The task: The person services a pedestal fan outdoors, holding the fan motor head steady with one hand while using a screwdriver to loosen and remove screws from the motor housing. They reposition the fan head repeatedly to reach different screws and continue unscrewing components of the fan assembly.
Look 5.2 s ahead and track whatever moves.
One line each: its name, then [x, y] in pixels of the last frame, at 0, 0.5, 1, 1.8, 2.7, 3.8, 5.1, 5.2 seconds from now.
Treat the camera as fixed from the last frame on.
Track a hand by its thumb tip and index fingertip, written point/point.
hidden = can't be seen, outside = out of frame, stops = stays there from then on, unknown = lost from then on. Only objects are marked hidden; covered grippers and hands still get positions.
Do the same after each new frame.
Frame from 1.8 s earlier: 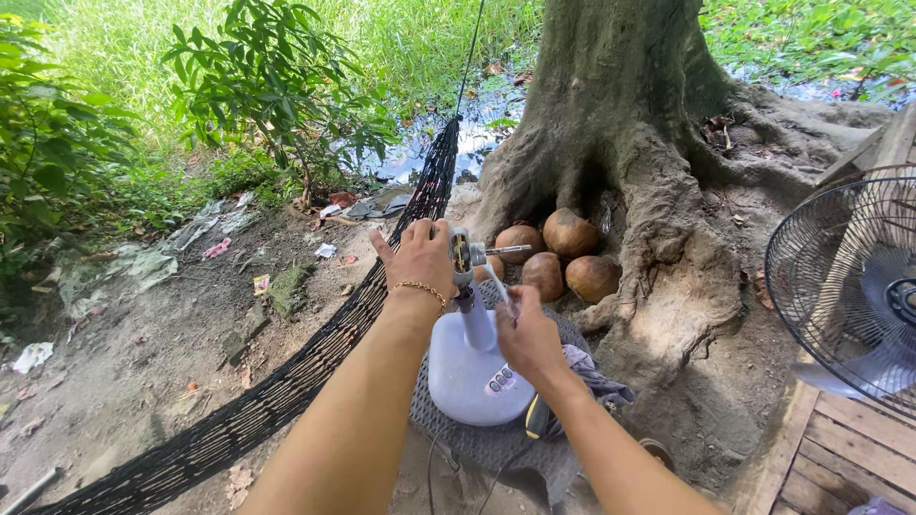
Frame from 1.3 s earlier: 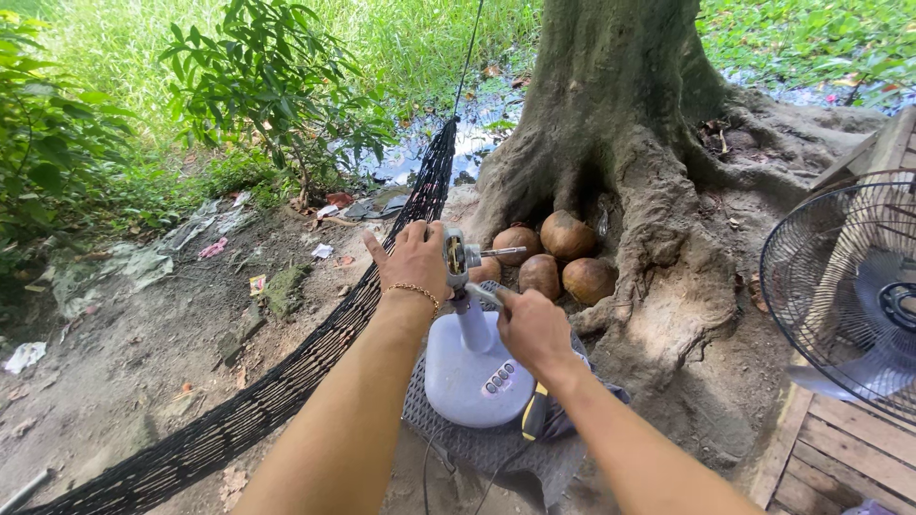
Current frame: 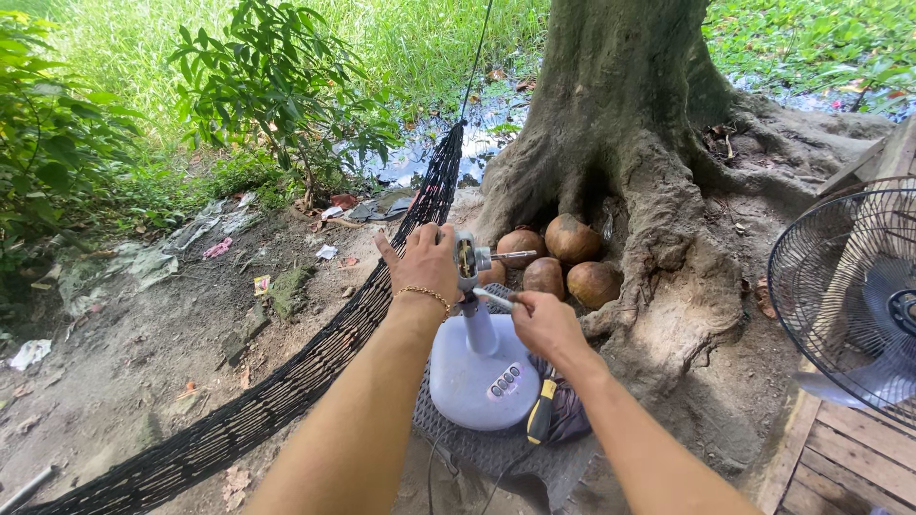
white toothbrush: [499, 300] [497, 289] [507, 317] [500, 320] [485, 304] [500, 275] [485, 300] [485, 297]
left hand: [451, 290]/[445, 226] [452, 293]/[445, 225] [451, 295]/[443, 228] [449, 292]/[442, 231] [439, 257]/[443, 222] [456, 293]/[443, 227] [450, 295]/[441, 228] [447, 294]/[439, 227]
right hand: [517, 311]/[513, 303] [511, 290]/[504, 284] [516, 329]/[509, 316] [513, 331]/[499, 319] [497, 316]/[483, 312] [511, 297]/[510, 286] [493, 302]/[484, 296] [491, 303]/[485, 298]

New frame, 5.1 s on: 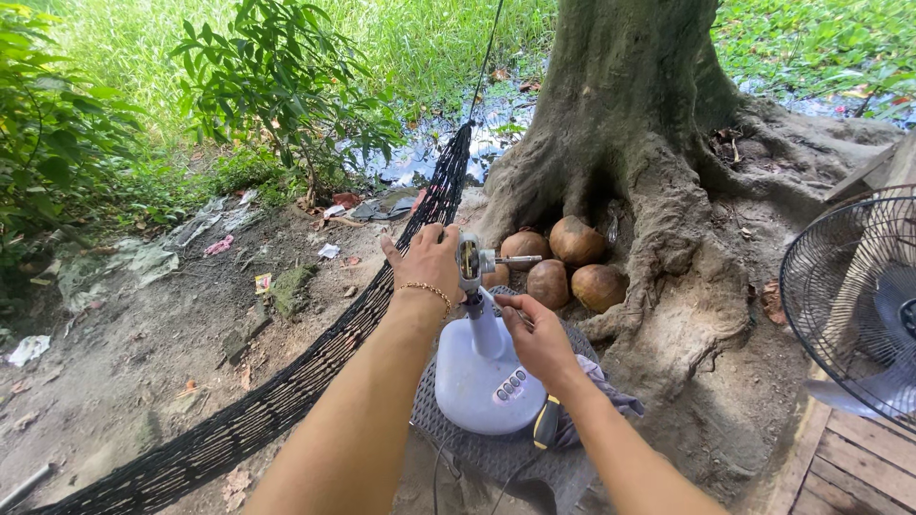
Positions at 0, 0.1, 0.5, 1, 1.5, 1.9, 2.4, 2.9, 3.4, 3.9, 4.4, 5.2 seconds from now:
left hand: [460, 299]/[452, 231] [458, 298]/[450, 230] [460, 300]/[452, 233] [459, 299]/[451, 229] [458, 299]/[450, 230] [459, 304]/[450, 227] [447, 257]/[449, 231] [442, 254]/[442, 228] [442, 270]/[442, 236] [444, 256]/[447, 230] stops
right hand: [504, 307]/[495, 300] [502, 308]/[496, 302] [521, 297]/[520, 314] [508, 308]/[506, 299] [521, 281]/[506, 294] [508, 297]/[498, 311] [524, 322]/[517, 335] [500, 286]/[500, 303] [499, 304]/[490, 299] [529, 326]/[513, 319] [494, 347]/[494, 317] [518, 312]/[506, 302]

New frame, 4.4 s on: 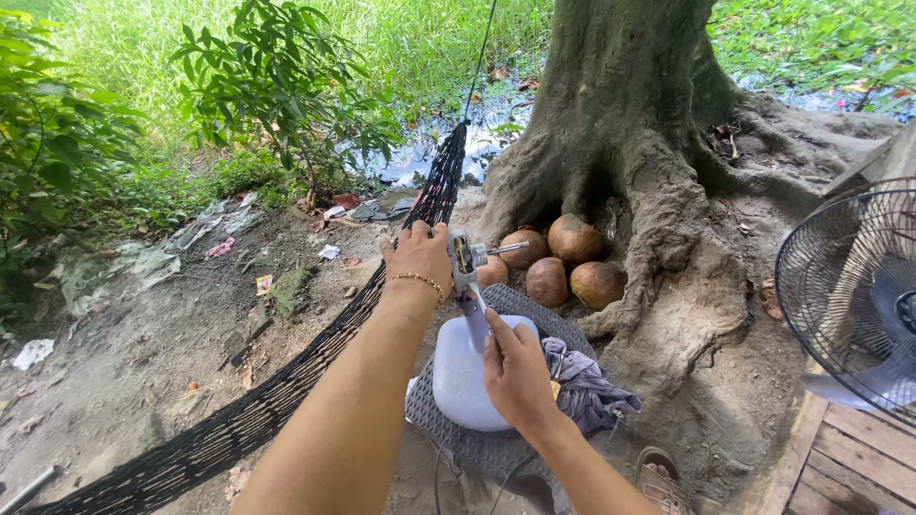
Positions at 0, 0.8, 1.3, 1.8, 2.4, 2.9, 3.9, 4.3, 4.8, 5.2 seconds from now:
white toothbrush: [481, 303] [491, 301] [499, 305] [478, 313] [485, 303] [488, 279] [483, 279] [496, 277] [523, 282] [537, 264]
metal fan motor head on a lavender stand: [458, 256] [456, 255] [454, 261] [457, 261] [458, 259] [458, 259] [463, 259] [461, 254] [480, 251] [483, 256]
left hand: [440, 261]/[438, 228] [438, 258]/[440, 224] [449, 272]/[451, 227] [448, 267]/[447, 228] [450, 250]/[447, 231] [456, 252]/[451, 236] [461, 256]/[456, 239] [456, 273]/[457, 229] [480, 275]/[484, 225] [481, 263]/[483, 224]
right hand: [488, 343]/[487, 313] [511, 308]/[500, 298] [523, 316]/[507, 317] [487, 349]/[484, 317] [498, 344]/[487, 329] [510, 302]/[504, 293] [498, 282]/[496, 275] [517, 275]/[508, 278] [537, 289]/[530, 288] [566, 269]/[554, 289]

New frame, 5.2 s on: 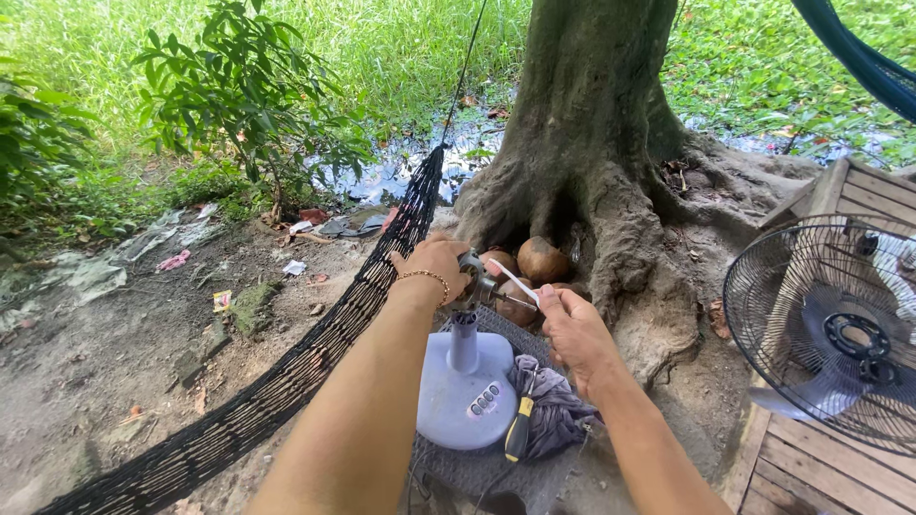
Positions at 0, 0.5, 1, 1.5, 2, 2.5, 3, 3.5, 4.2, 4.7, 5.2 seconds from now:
white toothbrush: [520, 283] [527, 274] [508, 278] [518, 276] [465, 299] [469, 299] [466, 311] [469, 293] [521, 323] [482, 354] [483, 361]
metal fan motor head on a lavender stand: [467, 275] [465, 278] [457, 279] [449, 280] [443, 279] [446, 285] [444, 281] [447, 282] stops
left hand: [466, 282]/[467, 244] [466, 299]/[466, 254] [448, 305]/[461, 261] [442, 303]/[438, 262] [443, 307]/[429, 271] [441, 310]/[426, 269] [441, 310]/[438, 261] [447, 311]/[441, 261] [445, 313]/[442, 258] [452, 309]/[433, 266] [474, 275]/[429, 273]
right hand: [546, 288]/[534, 307] [545, 284]/[540, 280] [529, 284]/[522, 297] [527, 311]/[521, 300] [478, 325]/[474, 311] [482, 325]/[479, 310] [477, 341]/[473, 324] [476, 328]/[476, 310] [532, 339]/[524, 328] [503, 358]/[494, 357] [495, 389]/[487, 381]

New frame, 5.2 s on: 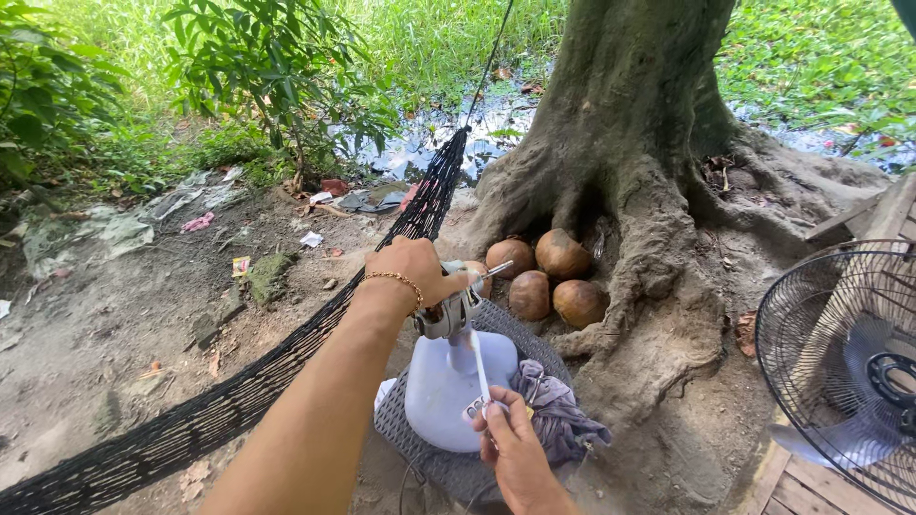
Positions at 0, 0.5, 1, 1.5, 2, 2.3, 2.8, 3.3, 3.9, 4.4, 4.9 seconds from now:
white toothbrush: [481, 372] [478, 353] [505, 345] [515, 331] [528, 322] [531, 321] [516, 310] [513, 321] [523, 316] [526, 314] [483, 319]
metal fan motor head on a lavender stand: [448, 295] [447, 297] [458, 308] [464, 308] [465, 308] [463, 306] [460, 306] [459, 310] [459, 309] [468, 313] [449, 311]
left hand: [475, 282]/[427, 275] [467, 282]/[428, 270] [480, 278]/[438, 268] [486, 277]/[441, 272] [480, 265]/[439, 273] [473, 271]/[441, 269] [486, 293]/[441, 271] [484, 297]/[445, 267] [485, 296]/[463, 263] [493, 287]/[473, 264] [454, 296]/[432, 269]
right hand: [491, 403]/[483, 392] [494, 386]/[490, 388] [518, 377]/[512, 369] [538, 360]/[530, 351] [543, 343]/[536, 333] [557, 336]/[544, 334] [541, 310]/[541, 303] [528, 322]/[535, 324] [540, 330]/[535, 313] [550, 328]/[543, 308] [511, 333]/[499, 313]

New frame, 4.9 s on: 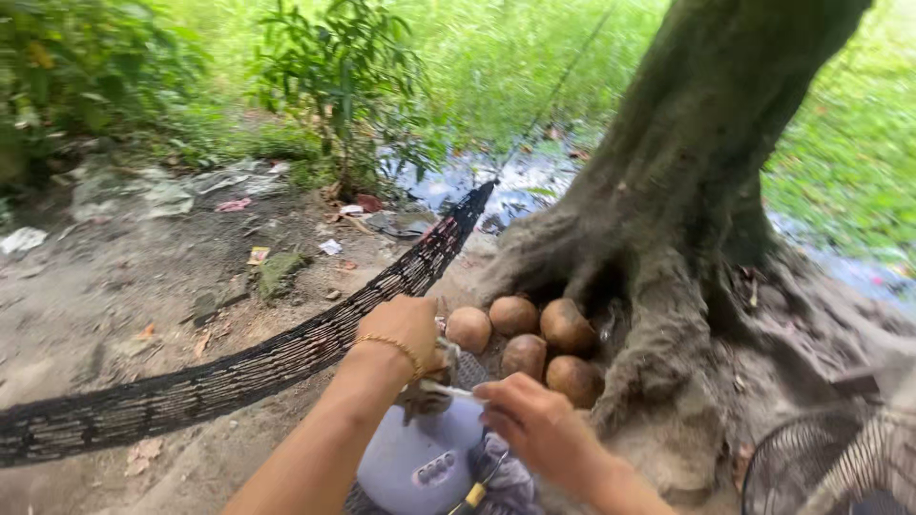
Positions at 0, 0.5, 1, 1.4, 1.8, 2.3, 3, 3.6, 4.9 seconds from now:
white toothbrush: [458, 392] [443, 376] [453, 360] [423, 359] [422, 356] [416, 354] [391, 315] [385, 310] [381, 311]
metal fan motor head on a lavender stand: [431, 370] [414, 365] [424, 344] [393, 346] [379, 328] [365, 318] [344, 291] stops
left hand: [439, 357]/[426, 323] [433, 361]/[417, 323] [447, 330]/[422, 308] [424, 318]/[389, 300] [414, 297]/[371, 289] [394, 271]/[353, 269] [366, 316]/[305, 274] [384, 316]/[287, 288] [387, 320]/[287, 293]
right hand: [482, 414]/[475, 391] [484, 395]/[466, 376] [497, 390]/[467, 359] [470, 389]/[446, 363] [452, 379]/[427, 353] [442, 380]/[420, 351] [416, 336]/[395, 312] [409, 327]/[389, 307] [412, 318]/[392, 308]

